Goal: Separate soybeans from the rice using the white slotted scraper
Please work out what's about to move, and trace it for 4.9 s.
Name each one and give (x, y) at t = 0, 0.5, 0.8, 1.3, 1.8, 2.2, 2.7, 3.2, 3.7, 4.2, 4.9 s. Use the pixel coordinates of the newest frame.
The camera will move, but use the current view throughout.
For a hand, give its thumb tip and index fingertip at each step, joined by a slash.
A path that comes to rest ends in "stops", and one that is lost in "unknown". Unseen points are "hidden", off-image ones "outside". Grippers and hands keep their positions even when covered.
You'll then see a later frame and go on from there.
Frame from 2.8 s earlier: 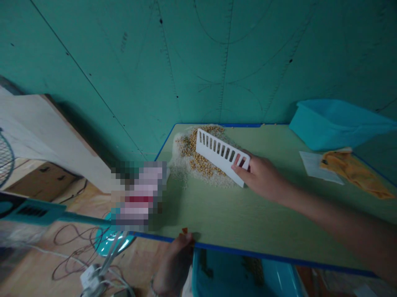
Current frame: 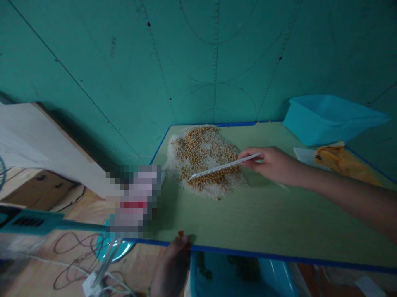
white slotted scraper: (225, 167) (237, 179) (242, 185) (269, 225) (235, 216) (223, 208) (238, 186) (240, 188) (247, 208) (254, 228) (260, 250)
blue basin with beans: (242, 276) (245, 281) (245, 283) (244, 280) (245, 281) (244, 281) (243, 281) (242, 281) (243, 281) (243, 281) (243, 285)
left hand: (188, 237)/(192, 236) (187, 235)/(188, 234) (186, 236)/(188, 233) (187, 236)/(189, 230) (187, 235)/(192, 232) (187, 235)/(192, 235) (188, 237)/(192, 235) (188, 236)/(192, 235) (189, 236)/(193, 234) (189, 236)/(192, 229) (188, 237)/(187, 250)
right hand: (240, 164)/(237, 166) (256, 177)/(251, 181) (263, 185)/(258, 189) (291, 224)/(278, 227) (275, 219)/(250, 220) (261, 208)/(240, 209) (257, 187)/(249, 189) (260, 195)/(253, 198) (269, 207)/(260, 212) (281, 222)/(266, 227) (293, 241)/(278, 247)

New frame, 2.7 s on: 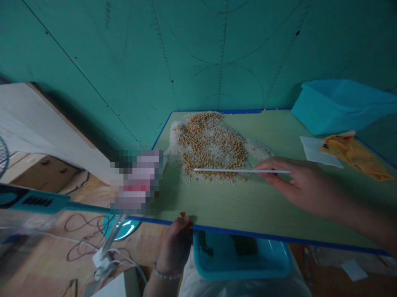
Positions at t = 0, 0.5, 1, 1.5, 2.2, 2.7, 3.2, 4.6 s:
white slotted scraper: (241, 171) (243, 173) (249, 191) (256, 210) (261, 230) (271, 246) (276, 231) (230, 175)
blue basin with beans: (242, 257) (241, 256) (242, 256) (242, 257) (242, 260) (241, 277) (240, 267) (226, 236)
left hand: (189, 217)/(194, 216) (190, 216)/(194, 216) (190, 217)/(194, 215) (190, 216)/(193, 211) (189, 217)/(189, 229) (189, 216)/(190, 215) (189, 216)/(190, 222) (189, 216)/(185, 219)
right hand: (261, 171)/(252, 174) (264, 179)/(256, 182) (272, 191)/(262, 195) (284, 204)/(268, 209) (294, 222)/(279, 227) (298, 239)/(287, 244) (305, 237)/(290, 239) (240, 154)/(239, 156)

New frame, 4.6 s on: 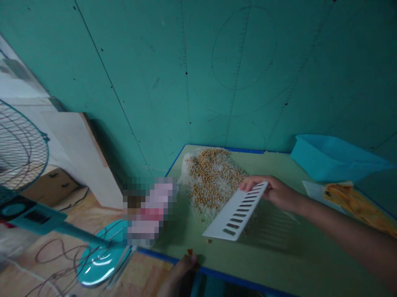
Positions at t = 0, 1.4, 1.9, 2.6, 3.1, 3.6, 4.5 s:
white slotted scraper: (239, 213) (280, 225) (273, 219) (264, 211) (261, 225) (264, 248) (272, 234)
blue basin with beans: (233, 289) outside outside outside outside outside outside
pile of soybeans and rice: (212, 180) (218, 184) (219, 186) (216, 182) (218, 182) stops
left hand: (193, 256)/(190, 258) (196, 254)/(200, 256) (196, 255)/(198, 247) (197, 254)/(201, 252) (198, 255)/(202, 260) (193, 248)/(201, 242) (193, 248)/(200, 240)
right hand: (248, 194)/(247, 195) (301, 231)/(291, 231) unknown

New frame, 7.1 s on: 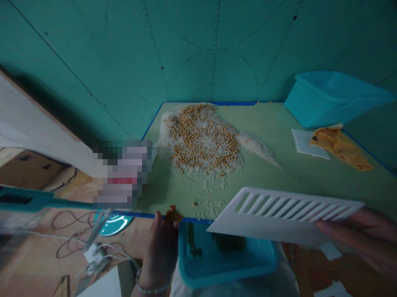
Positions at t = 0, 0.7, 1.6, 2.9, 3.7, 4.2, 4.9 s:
white slotted scraper: hidden (245, 201) (235, 159) (256, 192) (243, 134) (253, 142) (249, 149)
blue basin with beans: (226, 254) (215, 246) (213, 245) (216, 247) stops
left hand: (164, 212)/(173, 216) (165, 207)/(172, 204) (165, 207)/(175, 203) (166, 209)/(175, 205) (165, 209)/(176, 204) (167, 209)/(180, 202) (167, 209)/(179, 203)

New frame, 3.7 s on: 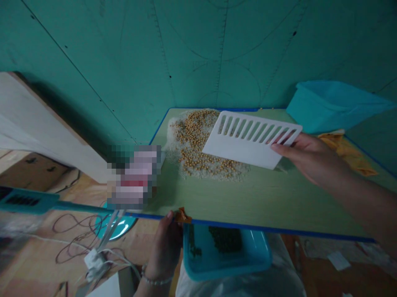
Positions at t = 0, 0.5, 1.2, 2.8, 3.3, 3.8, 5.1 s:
white slotted scraper: (250, 139) (259, 147) (255, 153) (322, 191) (308, 182) (291, 181) (261, 189)
blue basin with beans: (226, 252) (228, 251) (228, 252) (248, 261) (243, 263) (228, 256) (228, 253)
left hand: (174, 211)/(184, 206) (176, 211)/(188, 205) (177, 210)/(188, 205) (191, 213)/(195, 214) (181, 214)/(185, 216) (174, 210)/(176, 214) (174, 210)/(180, 210)
right hand: (268, 145)/(266, 142) (278, 151)/(277, 147) (276, 156)/(271, 155) (345, 201)/(340, 193) (330, 189)/(326, 180) (313, 185)/(311, 179) (285, 187)/(278, 184)

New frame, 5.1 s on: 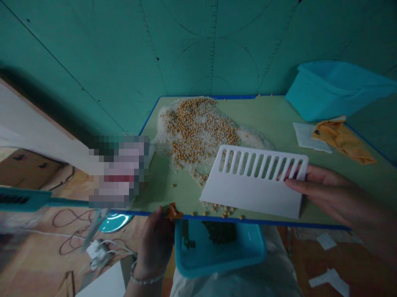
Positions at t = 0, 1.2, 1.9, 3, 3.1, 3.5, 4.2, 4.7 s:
white slotted scraper: (256, 181) (246, 196) (234, 182) (209, 163) (214, 170) (234, 174) (251, 187) (249, 164)
blue basin with beans: (220, 247) (220, 249) (203, 247) (199, 244) (199, 244) (202, 245) (211, 249) (211, 248)
pile of soybeans and rice: (200, 134) (200, 133) (200, 133) (188, 127) (188, 131) (192, 134) stops
left hand: (164, 206)/(170, 205) (164, 208)/(172, 204) (149, 209)/(155, 208) (148, 210)/(154, 214) (148, 210)/(154, 213) (149, 210)/(155, 212) (156, 208)/(170, 206) (156, 209)/(168, 210)
right hand: (280, 179)/(273, 175) (274, 192)/(264, 189) (259, 178)/(249, 172) (228, 162)/(229, 160) (233, 166)/(232, 166) (260, 172)/(251, 168) (276, 185)/(267, 181) (272, 166)/(265, 159)

